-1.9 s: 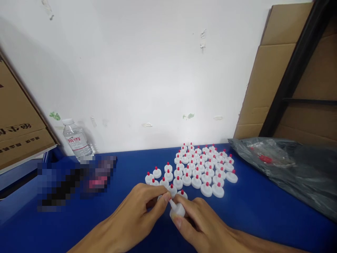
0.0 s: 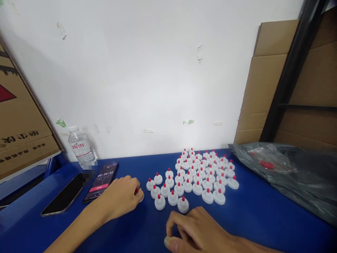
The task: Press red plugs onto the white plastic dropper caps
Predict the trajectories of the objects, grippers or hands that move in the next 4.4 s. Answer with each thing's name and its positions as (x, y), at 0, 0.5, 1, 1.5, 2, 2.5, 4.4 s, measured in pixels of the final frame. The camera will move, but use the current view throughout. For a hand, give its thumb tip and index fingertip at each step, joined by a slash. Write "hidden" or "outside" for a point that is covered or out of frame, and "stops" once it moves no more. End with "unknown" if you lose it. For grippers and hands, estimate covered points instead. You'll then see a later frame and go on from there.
left hand: (139, 188)/(132, 199) (152, 189)/(147, 199) (152, 189)/(149, 197) stops
right hand: (164, 248)/(168, 243) (169, 232)/(164, 227) (169, 236)/(165, 232) (170, 237)/(166, 238) (169, 236)/(165, 240) (170, 238)/(166, 243) outside

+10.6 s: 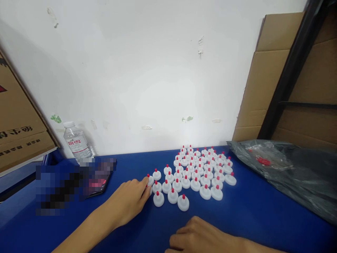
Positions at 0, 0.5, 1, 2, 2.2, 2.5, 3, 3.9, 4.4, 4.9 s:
white dropper cap with red plug: (183, 203) (183, 203) (183, 203) (183, 203) (184, 204) (184, 207) (185, 208) (185, 212) stops
white dropper cap with red plug: (173, 197) (173, 197) (173, 197) (170, 201) (168, 203) (168, 205) stops
left hand: (151, 186)/(148, 189) (150, 186)/(148, 188) (150, 186)/(148, 188) (150, 186)/(149, 185) (150, 186)/(148, 185) (151, 186)/(148, 187) (149, 192)/(148, 188) (151, 188)/(150, 181) (151, 189)/(150, 176) (151, 189)/(151, 177)
right hand: outside (194, 163)/(194, 168) (214, 141)/(204, 144) (196, 153)/(188, 157) (194, 155)/(186, 157) (192, 157)/(184, 158) (193, 157)/(185, 159) stops

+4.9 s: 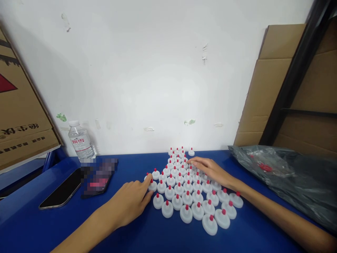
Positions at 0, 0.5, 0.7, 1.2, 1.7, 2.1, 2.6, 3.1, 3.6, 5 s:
white dropper cap with red plug: (167, 209) (167, 209) (167, 209) (167, 209) (167, 209) (167, 209) (167, 209) (167, 209) (167, 209) (165, 216)
left hand: (151, 191)/(151, 178) (152, 190)/(151, 178) (152, 191)/(151, 180) (152, 190)/(151, 180) (152, 190)/(151, 179) (152, 190)/(151, 180) (151, 190)/(151, 181) (151, 191)/(152, 181) (151, 192)/(152, 181) (158, 179)/(155, 163)
right hand: (192, 162)/(185, 161) (192, 162)/(186, 162) (192, 163)/(186, 163) (192, 163)/(186, 163) (192, 163)/(186, 162) (196, 155)/(189, 157) (214, 143)/(201, 146) (179, 144)/(178, 145) (161, 145)/(159, 146) (188, 142)/(181, 150)

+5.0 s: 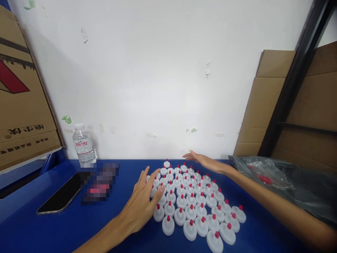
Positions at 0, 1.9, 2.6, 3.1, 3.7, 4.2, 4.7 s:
clear plastic water bottle: (84, 147) (85, 146) (132, 132) (167, 152) (170, 155) stops
left hand: (162, 186)/(158, 170) (100, 136)/(90, 131) (135, 139)/(130, 127) (170, 153)/(170, 147) (170, 151)/(169, 145) (156, 178)/(156, 164) (159, 168)/(158, 159)
right hand: (191, 150)/(183, 157) (208, 217)/(196, 200) (204, 212)/(195, 203) (204, 215)/(196, 206) (206, 216)/(198, 206) (207, 177)/(197, 172) (199, 168)/(189, 168)

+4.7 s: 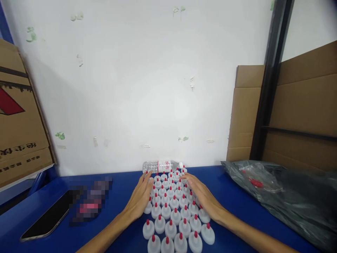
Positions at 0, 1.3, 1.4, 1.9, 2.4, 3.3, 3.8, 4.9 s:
left hand: (152, 179)/(152, 171) (148, 178)/(151, 171) (148, 178)/(152, 171) (162, 209)/(169, 188) (187, 243)/(187, 235) (170, 216)/(175, 214) (174, 224)/(178, 207) (161, 207)/(153, 220)
right hand: (190, 177)/(181, 177) (185, 169)/(177, 171) (185, 169)/(178, 171) (192, 166)/(182, 170) (189, 166)/(184, 168) (192, 166)/(185, 173) (198, 161)/(193, 165) (170, 239)/(162, 220)

